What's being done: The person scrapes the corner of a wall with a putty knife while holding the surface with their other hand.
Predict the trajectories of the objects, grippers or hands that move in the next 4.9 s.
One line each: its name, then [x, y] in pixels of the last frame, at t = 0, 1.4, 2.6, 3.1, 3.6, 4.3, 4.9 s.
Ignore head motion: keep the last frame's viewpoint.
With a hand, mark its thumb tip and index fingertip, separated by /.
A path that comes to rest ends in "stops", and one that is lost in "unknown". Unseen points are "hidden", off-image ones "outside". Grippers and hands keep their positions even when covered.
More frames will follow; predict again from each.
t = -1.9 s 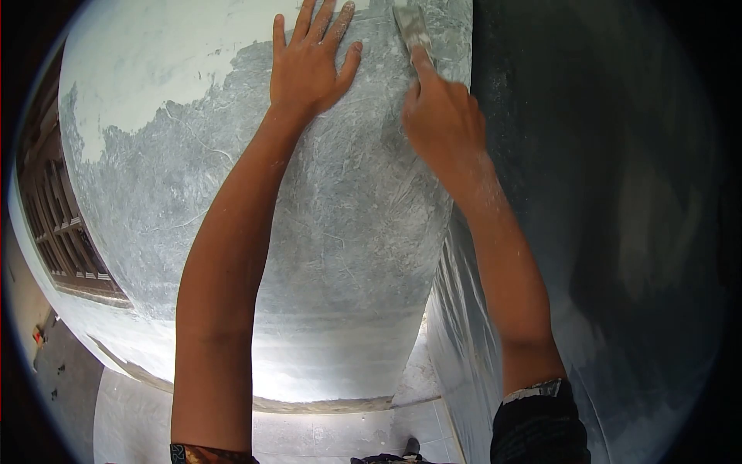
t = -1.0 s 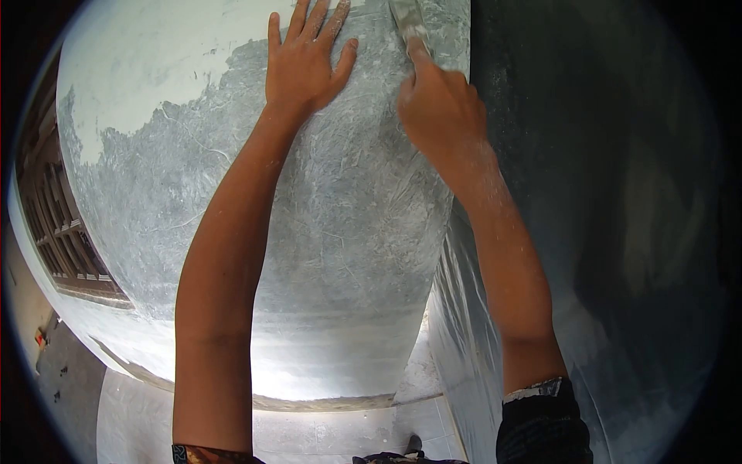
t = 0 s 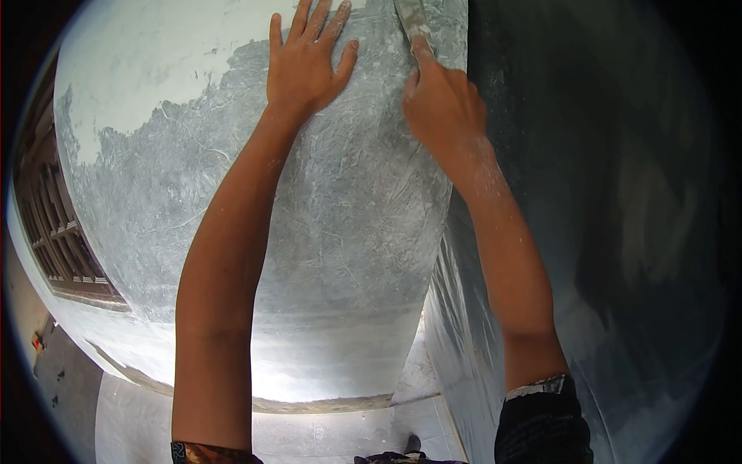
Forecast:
putty knife with black and yellow handle: [416, 29] [410, 59] [399, 42] [384, 15] [356, 33] [359, 27] [396, 39]
left hand: [352, 40]/[341, 1] [350, 42]/[341, 2] [350, 40]/[341, 1] [345, 39]/[340, 1] [344, 31]/[343, 44] [367, 71]/[339, 32] [407, 84]/[382, 51]
right hand: [418, 85]/[424, 50] [408, 108]/[415, 70] [394, 97]/[404, 57] [376, 71]/[387, 34] [346, 38]/[357, 35] [421, 16]/outside [433, 23]/outside

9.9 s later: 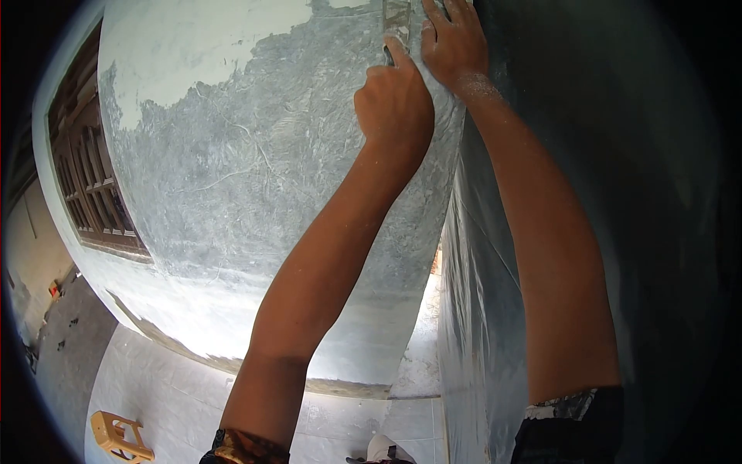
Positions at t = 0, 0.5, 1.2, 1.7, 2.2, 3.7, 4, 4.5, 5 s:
putty knife with black and yellow handle: [397, 32] [401, 17] [397, 23] [395, 10] [391, 19] [388, 4] [387, 4] outside [391, 13]
left hand: [404, 84]/[381, 43] [410, 66]/[386, 27] [408, 67]/[382, 32] [406, 52]/[380, 22] [401, 60]/[376, 29] [400, 43]/[376, 18] [400, 41]/[377, 19] [403, 33]/[376, 17] [406, 44]/[380, 30]

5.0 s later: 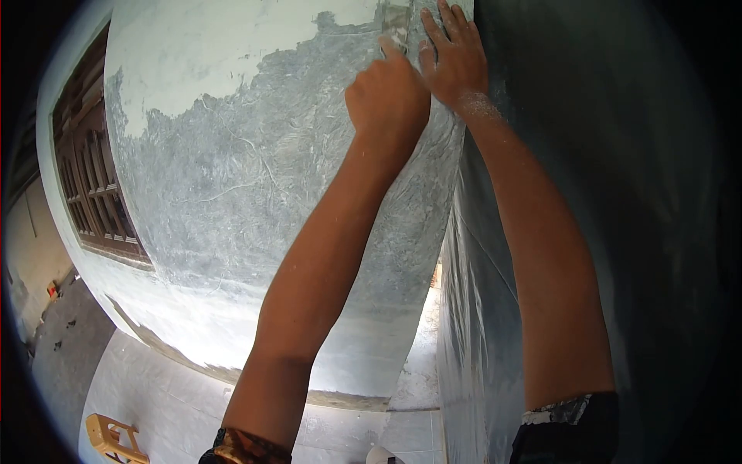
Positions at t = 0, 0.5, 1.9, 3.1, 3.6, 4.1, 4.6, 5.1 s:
putty knife with black and yellow handle: [394, 32] [394, 47] [398, 30] [387, 36] [387, 34] [389, 26] [392, 23] [392, 35]
left hand: [409, 65]/[384, 49] [405, 85]/[377, 57] [409, 69]/[385, 47] [397, 72]/[376, 57] [396, 73]/[372, 48] [400, 64]/[378, 48] [407, 56]/[388, 49] [409, 66]/[383, 60]

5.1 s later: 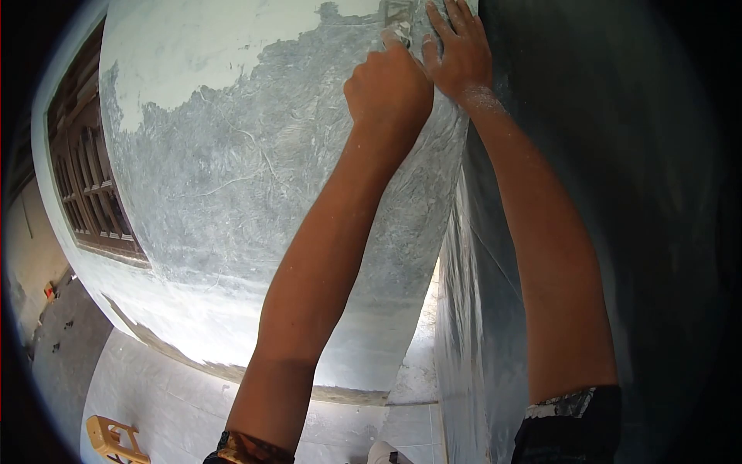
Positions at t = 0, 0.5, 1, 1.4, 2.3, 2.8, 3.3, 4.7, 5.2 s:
putty knife with black and yellow handle: [398, 27] [398, 23] [399, 13] [400, 10] [397, 17] [397, 30] [404, 17] [405, 16] [407, 30]
left hand: [415, 57]/[388, 51] [410, 53]/[390, 47] [412, 50]/[387, 31] [416, 46]/[386, 24] [410, 57]/[382, 32] [409, 65]/[384, 40] [417, 50]/[394, 35] stops

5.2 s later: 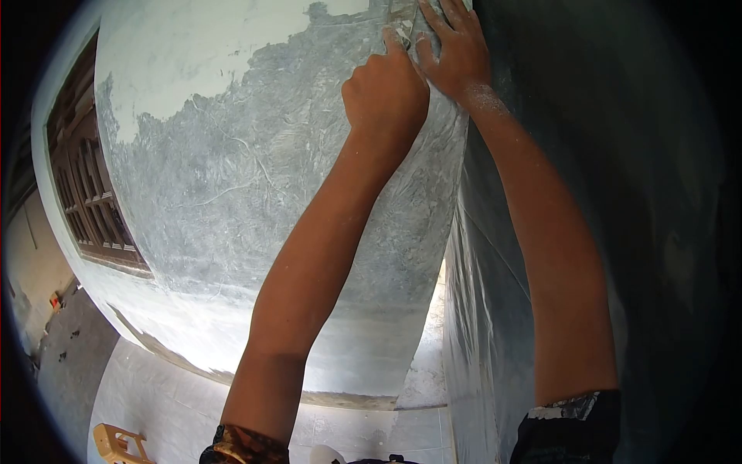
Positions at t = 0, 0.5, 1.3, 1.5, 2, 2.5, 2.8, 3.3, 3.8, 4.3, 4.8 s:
putty knife with black and yellow handle: [399, 26] [401, 13] [402, 11] [403, 16] [403, 21] [403, 10] [404, 19] [408, 6] [407, 10] [404, 19] [407, 11]
left hand: [413, 59]/[384, 35] [417, 44]/[390, 27] [419, 48]/[384, 22] [421, 51]/[385, 26] [417, 51]/[393, 36] [419, 42]/[392, 26] [419, 49]/[394, 35] [422, 38]/[395, 26] stops

